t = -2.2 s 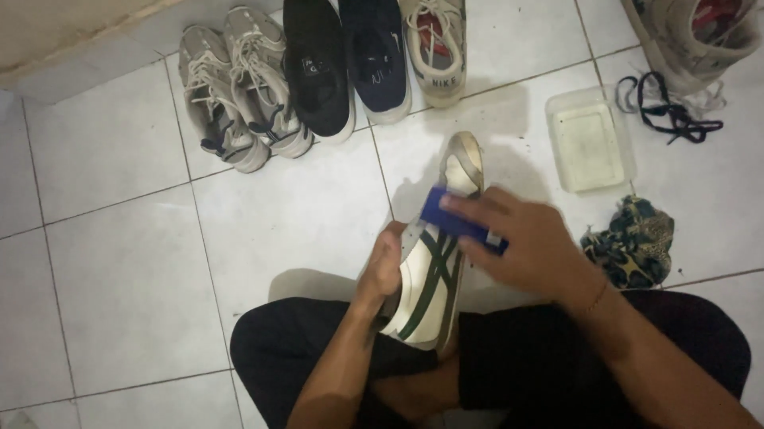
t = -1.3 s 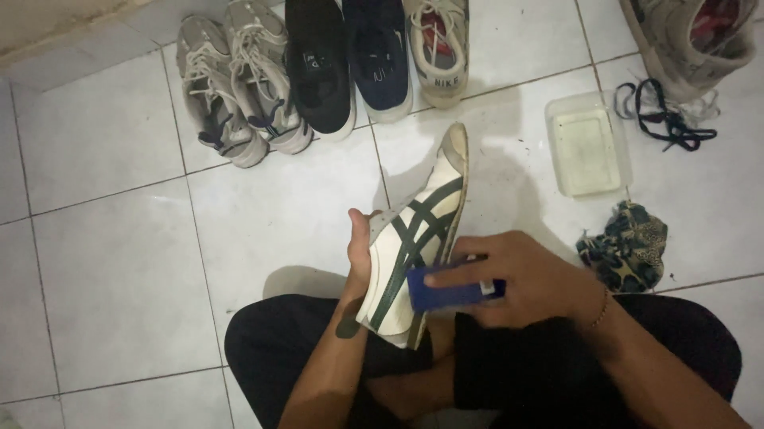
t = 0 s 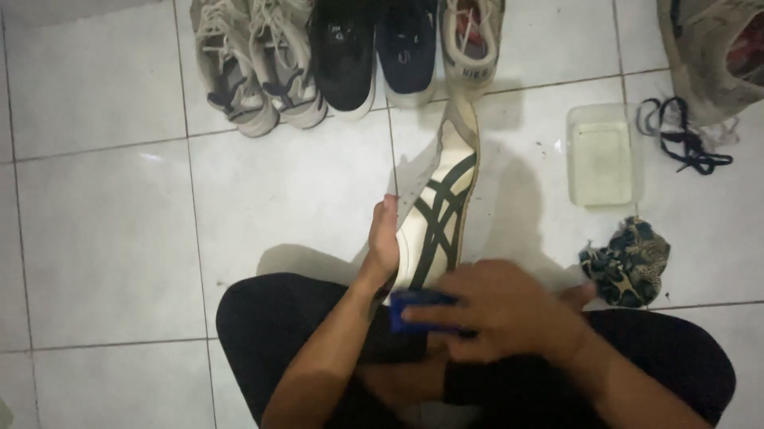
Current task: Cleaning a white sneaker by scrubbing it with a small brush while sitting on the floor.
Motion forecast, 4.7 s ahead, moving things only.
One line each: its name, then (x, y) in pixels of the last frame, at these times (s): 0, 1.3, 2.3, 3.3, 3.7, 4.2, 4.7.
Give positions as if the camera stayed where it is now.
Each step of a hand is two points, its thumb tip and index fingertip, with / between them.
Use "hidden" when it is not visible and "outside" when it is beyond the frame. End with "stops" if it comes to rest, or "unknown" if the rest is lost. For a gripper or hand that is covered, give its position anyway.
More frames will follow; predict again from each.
white sneaker with green stripes: (437, 217) (431, 230) (487, 200) (475, 196) (477, 202) (472, 202) (467, 206)
small blue brush: (430, 312) (454, 233) (555, 162) (594, 179) (530, 186) (510, 232) (500, 244)
left hand: (385, 207)/(407, 205) (367, 203)/(398, 230) (489, 260)/(458, 264) (484, 237)/(456, 165) (474, 235)/(452, 155) (463, 218)/(447, 159) (452, 209)/(448, 155)
right hand: (443, 339)/(407, 312) (464, 270)/(451, 215) (503, 210)/(512, 158) (539, 184)/(580, 150) (519, 211)/(517, 160) (509, 253)/(487, 220) (501, 265)/(475, 236)

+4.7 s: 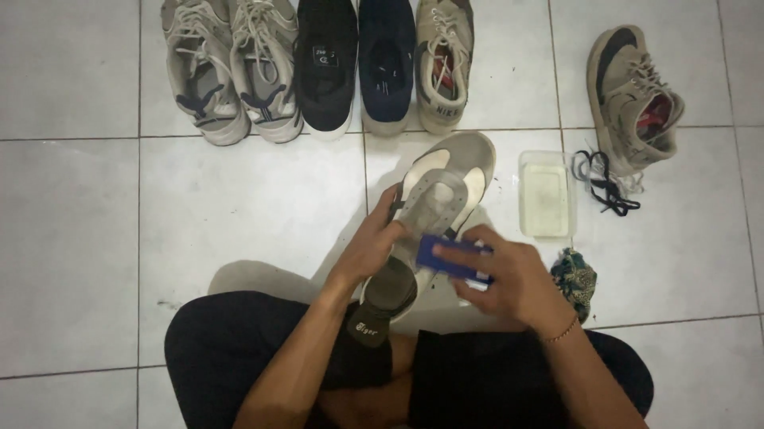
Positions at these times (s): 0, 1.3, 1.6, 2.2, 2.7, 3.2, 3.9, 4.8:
white sneaker with green stripes: (426, 224) (441, 241) (438, 244) (445, 233) (457, 227) (452, 219) (452, 244) (419, 208)
small blue brush: (455, 259) (476, 211) (471, 225) (476, 208) (506, 183) (511, 167) (488, 178) (551, 174)
left hand: (416, 225)/(407, 178) (434, 275)/(428, 181) (430, 271)/(427, 181) (440, 268)/(428, 178) (442, 258)/(427, 178) (446, 256)/(413, 182) (451, 273)/(429, 195) (418, 254)/(389, 196)
right hand: (455, 279)/(434, 252) (473, 236)/(463, 195) (468, 250)/(456, 215) (470, 234)/(464, 192) (493, 202)/(503, 161) (495, 186)/(511, 145) (479, 203)/(479, 164) (545, 197)/(558, 156)

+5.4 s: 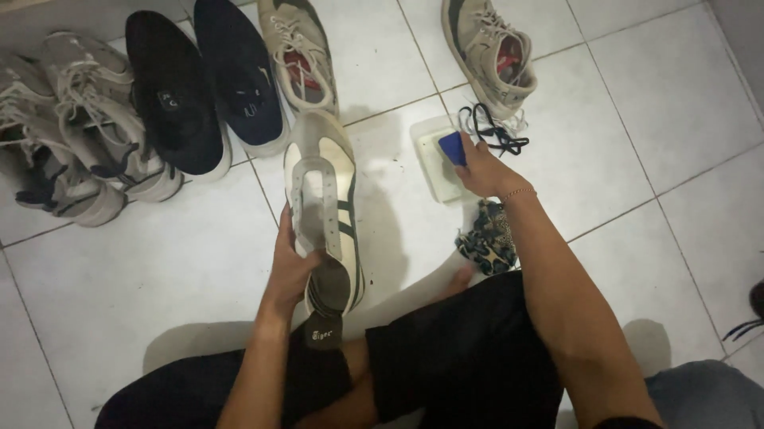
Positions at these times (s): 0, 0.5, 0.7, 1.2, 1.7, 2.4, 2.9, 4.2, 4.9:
white sneaker with green stripes: (322, 212) (322, 215) (319, 216) (322, 227) (314, 239) (322, 231) stops
small blue brush: (455, 148) (454, 147) (453, 146) (359, 177) (344, 227) (340, 253) (345, 252) (353, 216) (353, 214)
left hand: (333, 251)/(294, 197) (335, 251)/(289, 196) (334, 251)/(289, 198) (322, 256)/(292, 194) (315, 259)/(291, 196) (308, 258)/(292, 203) (299, 260)/(281, 203) (297, 263)/(282, 202) (312, 261)/(291, 200)
right hand: (459, 167)/(465, 133) (459, 167)/(467, 133) (458, 165)/(462, 130) (360, 203)/(347, 151) (346, 251)/(318, 207) (343, 273)/(308, 242) (349, 274)/(316, 233) (361, 243)/(330, 194) (360, 239)/(334, 194)

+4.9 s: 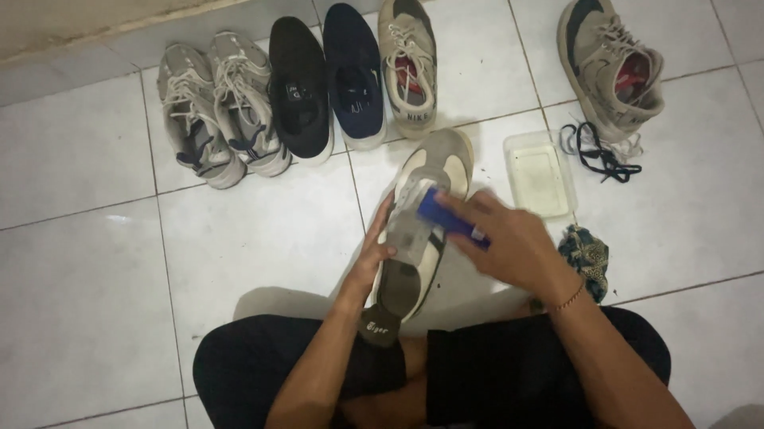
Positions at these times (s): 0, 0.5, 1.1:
small blue brush: (452, 217) (460, 210) (440, 228)
left hand: (402, 253)/(392, 194) (428, 246)/(373, 177) (421, 259)/(403, 186)
right hand: (454, 242)/(439, 194) (453, 234)/(444, 189) (443, 246)/(422, 217)

